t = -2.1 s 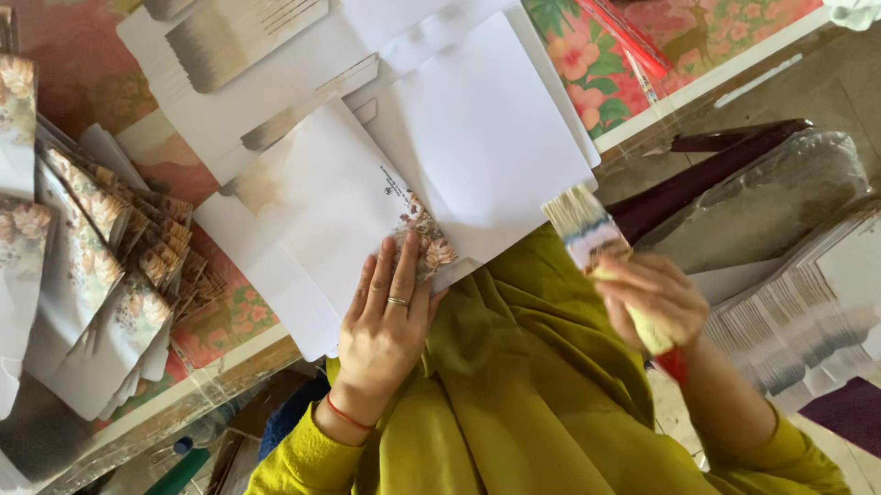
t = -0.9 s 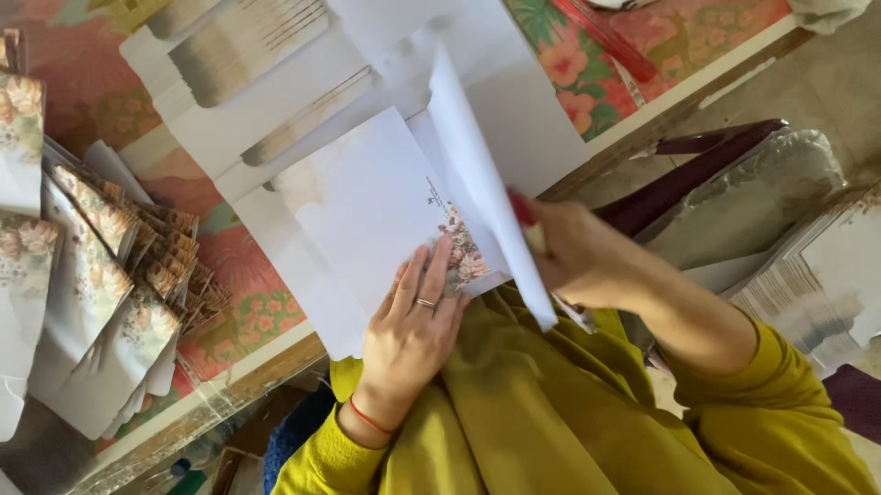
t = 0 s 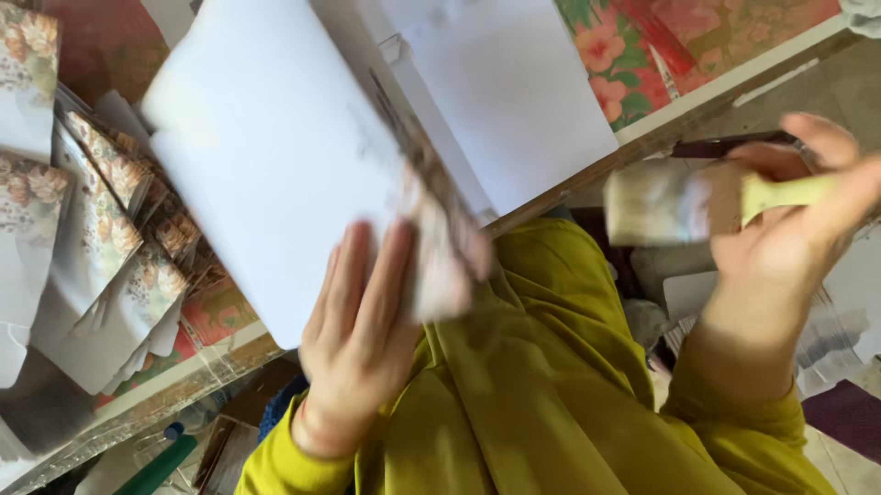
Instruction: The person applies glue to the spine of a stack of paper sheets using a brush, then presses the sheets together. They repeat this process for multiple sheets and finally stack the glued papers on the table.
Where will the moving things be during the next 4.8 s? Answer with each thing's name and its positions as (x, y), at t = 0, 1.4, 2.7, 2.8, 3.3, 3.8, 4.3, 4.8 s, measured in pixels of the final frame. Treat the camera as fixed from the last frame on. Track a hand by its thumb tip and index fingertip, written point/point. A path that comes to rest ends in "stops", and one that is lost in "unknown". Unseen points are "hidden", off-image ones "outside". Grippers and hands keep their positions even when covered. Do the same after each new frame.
brush with yellow and red handle: (736, 199) (687, 277) (541, 237) (580, 248) (679, 251) (605, 287) (707, 271) (510, 225)
bunch of folded floral envelopes: (303, 172) (344, 203) (376, 206) (389, 213) (344, 205) (354, 195) (349, 197) (341, 195)
white floral envelope sheet: (482, 117) (482, 117) (458, 179) (467, 193) hidden hidden hidden hidden
white floral envelope sheet: hidden hidden (508, 120) (508, 120) (508, 120) (508, 120) (544, 125) (445, 189)
left hand: (416, 296)/(425, 262) (457, 269)/(451, 253) (464, 312)/(464, 284) (452, 305)/(461, 296) (451, 278)/(441, 256) (457, 272)/(447, 258) (453, 275)/(447, 255) (369, 309)/(387, 271)
right hand: (866, 194)/(789, 128) (697, 285)/(682, 273) (489, 216)/(493, 231) (531, 219)/(504, 209) (689, 288)/(683, 282) (601, 299)/(600, 300) (719, 243)/(704, 252) (501, 232)/(491, 168)

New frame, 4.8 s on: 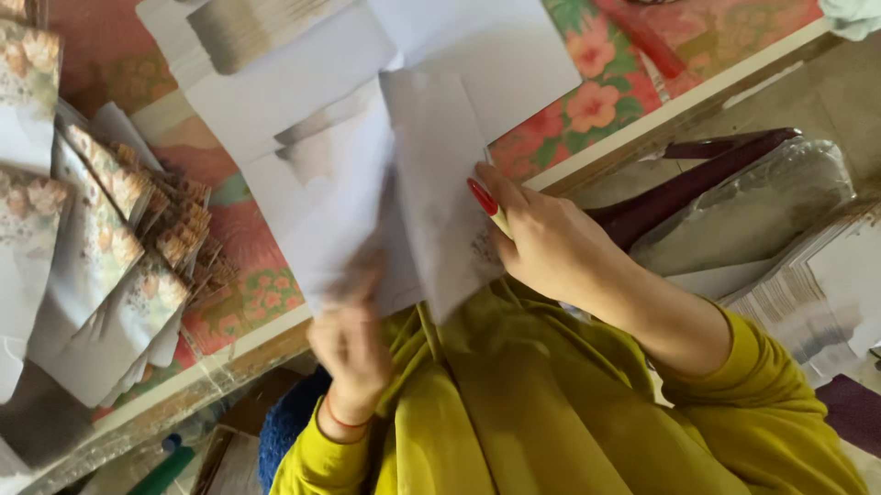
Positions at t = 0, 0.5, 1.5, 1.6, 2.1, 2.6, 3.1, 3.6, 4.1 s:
brush with yellow and red handle: (505, 227) (595, 224) outside outside outside (642, 280) (588, 312) (717, 237) (570, 279)
bunch of folded floral envelopes: (337, 199) (399, 207) outside (41, 180) stops
bunch of folded floral envelopes: hidden hidden hidden hidden hidden (445, 161) (445, 161) (445, 161) (427, 183)
fanned stack of unfolded white sheets: (365, 55) (365, 55) (365, 55) (365, 55) (422, 94) (432, 50) stops
left hand: (367, 312)/(384, 275) (464, 298)/(474, 283) (134, 134)/(55, 52) (230, 54)/outside (306, 42)/outside (492, 264)/(510, 211) (499, 256)/(511, 209) (482, 260)/(479, 199) (488, 275)/(493, 234)
right hand: (496, 234)/(486, 170) (533, 197)/(498, 185) outside outside outside (626, 303)/(633, 295) (582, 330)/(594, 318) (801, 299)/(733, 243) (502, 215)/(496, 170)

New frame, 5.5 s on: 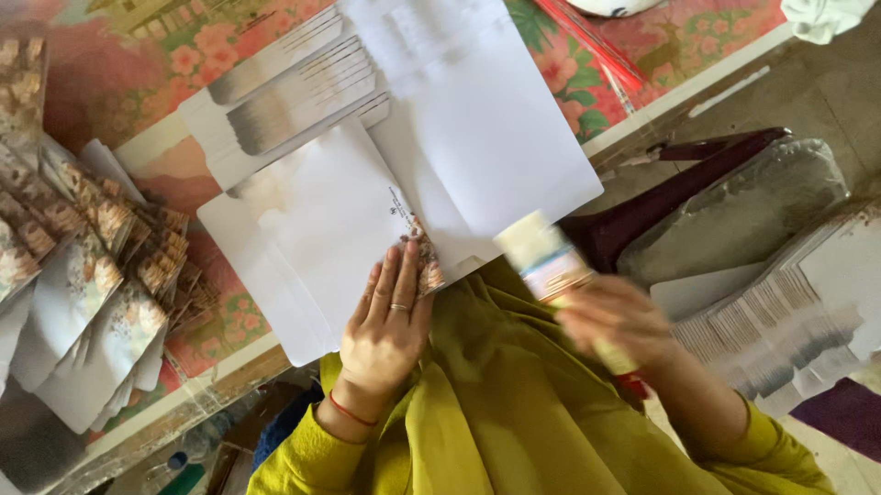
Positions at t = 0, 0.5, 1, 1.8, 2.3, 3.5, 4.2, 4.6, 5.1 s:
brush with yellow and red handle: (575, 300) (542, 305) (706, 266) (467, 252) (562, 214) (621, 271) (637, 258) (472, 241) (628, 231)
bunch of folded floral envelopes: (317, 237) (322, 238) (307, 234) (275, 234) (294, 245) (322, 237) (335, 231) (321, 220) (353, 239)
white floral envelope sheet: (475, 158) (475, 158) (461, 170) (408, 218) (373, 247) hidden hidden hidden hidden
white floral envelope sheet: hidden hidden hidden (512, 149) (474, 191) (477, 147) (514, 158) (423, 200) hidden
left hand: (422, 298)/(435, 270) (440, 294)/(433, 276) (394, 297)/(404, 287) (346, 330)/(335, 297) (391, 358)/(376, 352) (430, 285)/(433, 273) (443, 300)/(438, 284) (370, 324)/(371, 292) (399, 355)/(416, 335)
right hand: (580, 329)/(580, 323) (539, 337)/(536, 324) (733, 270)/(714, 264) (464, 262)/(448, 203) (536, 202)/(523, 230) (605, 284)/(604, 277) (616, 217)/(609, 247) (463, 252)/(453, 191) (612, 204)/(576, 171)

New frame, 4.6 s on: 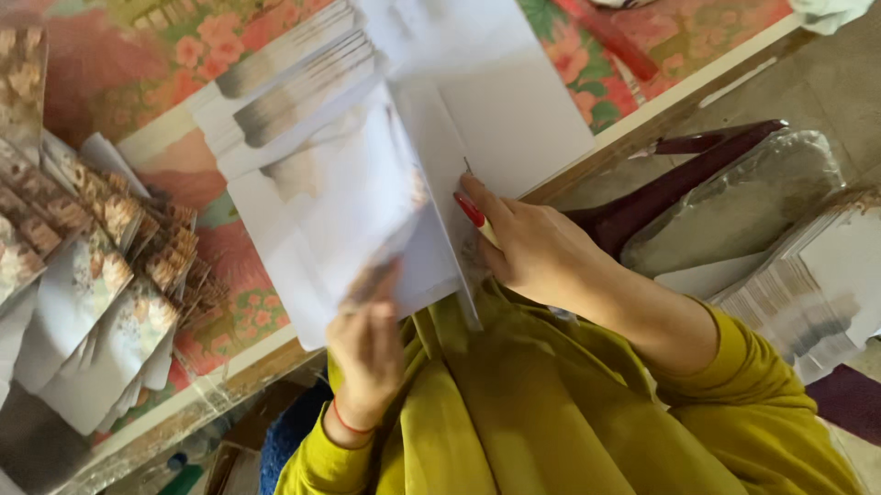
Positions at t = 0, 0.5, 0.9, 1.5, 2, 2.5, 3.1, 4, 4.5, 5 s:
brush with yellow and red handle: (489, 234) (648, 222) (642, 248) (569, 305) (690, 265) (683, 254) (475, 248) (657, 211) outside outside
bunch of folded floral envelopes: (337, 213) (382, 229) (290, 229) (290, 239) (295, 246) (297, 235) (286, 230) outside outside outside
white floral envelope sheet: hidden hidden (496, 133) (496, 133) (512, 144) (474, 140) (400, 216) hidden hidden hidden
left hand: (390, 318)/(390, 286) (427, 348)/(443, 328) (442, 284)/(419, 262) (445, 292)/(427, 266) (416, 285)/(423, 268) (391, 312)/(394, 288) (322, 346)/(334, 301) outside (402, 304)/(398, 265) (474, 280)/(475, 228)
right hand: (480, 245)/(470, 184) (632, 196)/(594, 163) (636, 288)/(639, 280) (583, 322)/(579, 323) (687, 279)/(690, 274) (665, 224)/(631, 183) (473, 256)/(459, 198) (654, 166)/(633, 174) outside (848, 14)/outside

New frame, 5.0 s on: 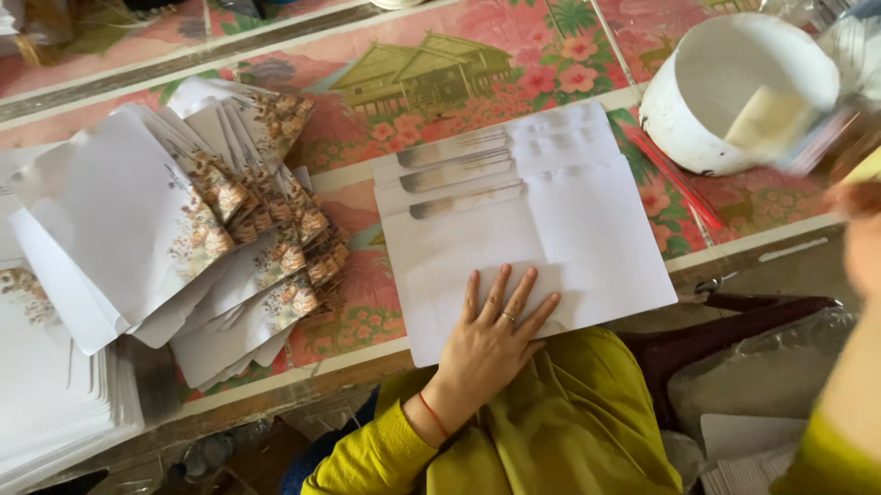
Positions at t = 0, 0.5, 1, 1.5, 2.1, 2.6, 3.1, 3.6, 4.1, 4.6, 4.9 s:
brush with yellow and red handle: (843, 154) (672, 389) (622, 398) (723, 382) (633, 373) (565, 316) (608, 288) (709, 256) (663, 380) (609, 390) (681, 379)
bunch of folded floral envelopes: (530, 258) (530, 258) (530, 258) (530, 258) (508, 260) (470, 263) (474, 261) (464, 266) (441, 269) stops
left hand: (546, 348)/(561, 302) (545, 341)/(568, 307) (545, 340)/(568, 301) (533, 332)/(557, 297) (547, 343)/(561, 312) (476, 308)/(468, 272) (469, 305)/(496, 290) (540, 356)/(557, 306) (531, 340)/(517, 297) (536, 342)/(516, 307) (533, 344)/(514, 305)
right hand: outside/(861, 190) (659, 417)/(667, 402) (613, 425)/(620, 410) (784, 440)/(721, 382) (591, 311)/(571, 281) (552, 309)/(544, 265) (562, 265)/(550, 258) (698, 201)/(679, 185) (659, 391)/(652, 387) (606, 397)/(605, 386) (662, 383)/(664, 377)

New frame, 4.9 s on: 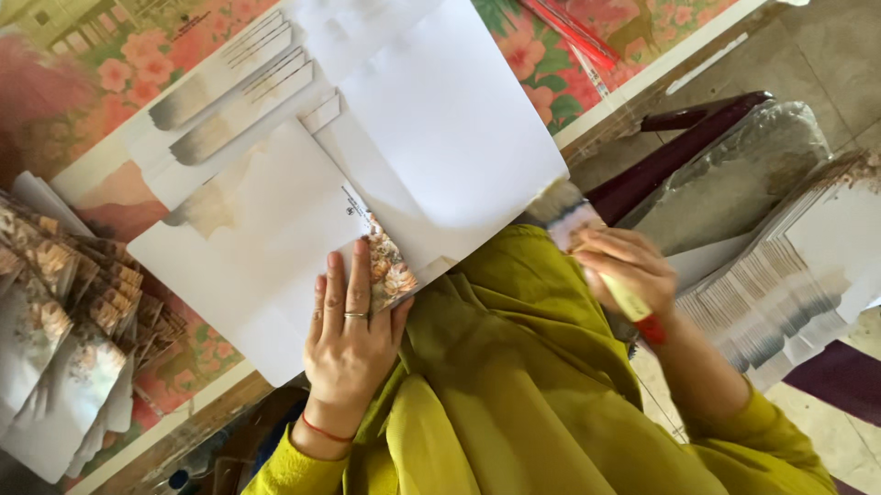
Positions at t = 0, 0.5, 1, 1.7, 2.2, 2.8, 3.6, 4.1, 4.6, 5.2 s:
brush with yellow and red handle: (600, 264) (575, 270) (429, 248) (587, 230) (537, 290) (570, 272) (462, 237) (697, 224) (570, 287) (536, 283)
bunch of folded floral envelopes: (275, 247) (276, 250) (270, 255) (278, 278) (272, 242) (281, 240) (272, 249) (333, 247) (270, 255) (271, 250)
white floral envelope sheet: (440, 138) (451, 156) (366, 217) (329, 274) hidden hidden hidden hidden hidden hidden
white floral envelope sheet: hidden hidden hidden (436, 162) (450, 132) (450, 132) (386, 219) hidden hidden hidden
left hand: (415, 304)/(379, 266) (395, 316)/(378, 287) (384, 313)/(377, 291) (342, 383)/(309, 361) (421, 294)/(385, 297) (426, 294)/(389, 290) (342, 351)/(333, 291) (371, 369)/(400, 362) (414, 300)/(387, 276) (416, 301)/(392, 269)
right hand: (582, 273)/(583, 268) (560, 229)/(528, 177) (419, 262)/(403, 199) (541, 200)/(511, 169) (540, 308)/(556, 299) (555, 293)/(548, 281) (450, 253)/(441, 192) (672, 198)/(644, 164) (582, 319)/(573, 311) (531, 315)/(530, 300)

